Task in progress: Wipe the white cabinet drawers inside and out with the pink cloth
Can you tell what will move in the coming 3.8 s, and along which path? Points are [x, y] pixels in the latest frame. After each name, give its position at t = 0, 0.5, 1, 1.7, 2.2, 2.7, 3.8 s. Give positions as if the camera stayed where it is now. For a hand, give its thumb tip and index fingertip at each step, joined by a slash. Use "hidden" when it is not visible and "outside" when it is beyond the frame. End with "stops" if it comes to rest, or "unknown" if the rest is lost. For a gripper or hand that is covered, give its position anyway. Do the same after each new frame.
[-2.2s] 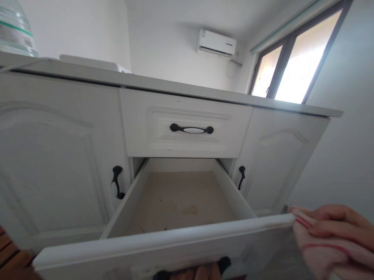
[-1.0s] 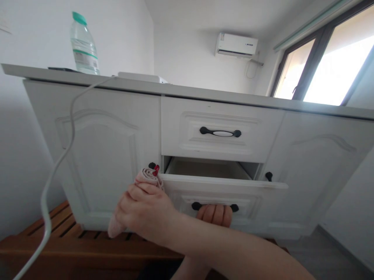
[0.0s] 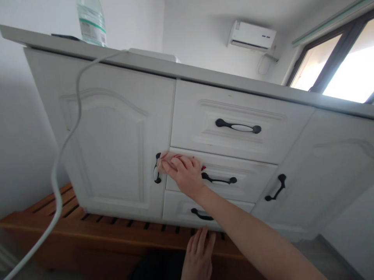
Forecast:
pink cloth: [171, 161] [166, 171] [235, 173] [174, 180] [214, 181] [185, 195] [246, 194]
left hand: [210, 252]/[214, 235] [201, 275]/[200, 270] [205, 274]/[201, 270] [206, 274]/[202, 270] [203, 270]/[201, 271] [205, 274]/[202, 271] [208, 274]/[217, 254]
right hand: [171, 170]/[165, 164] [165, 182]/[160, 177] [244, 176]/[235, 175] [179, 182]/[171, 178] [222, 180]/[213, 174] [197, 187]/[187, 182] [254, 195]/[244, 190]

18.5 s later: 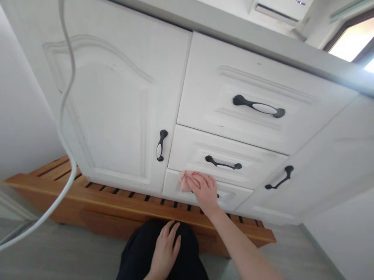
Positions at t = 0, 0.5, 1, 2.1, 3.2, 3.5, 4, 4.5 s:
pink cloth: [186, 181] [232, 193] [156, 177] [226, 219] [170, 203] [200, 211] [228, 203] [217, 225]
right hand: [193, 185]/[187, 179] [240, 198]/[238, 186] [159, 183]/[154, 176] [240, 220]/[226, 208] [170, 203]/[166, 201] [204, 211]/[198, 209] [234, 202]/[226, 199] [227, 231]/[220, 220]

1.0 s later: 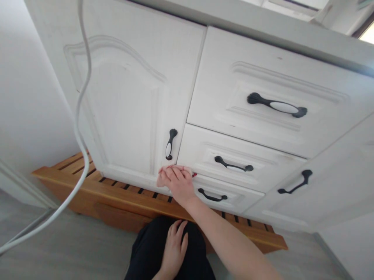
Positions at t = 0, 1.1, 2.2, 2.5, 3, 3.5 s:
pink cloth: [165, 176] [234, 222] [178, 202] [207, 212] [236, 205] [225, 227]
right hand: [168, 181]/[163, 174] [249, 224]/[235, 210] [178, 201]/[174, 200] [211, 211]/[205, 210] [242, 205]/[234, 201] [235, 234]/[228, 222]

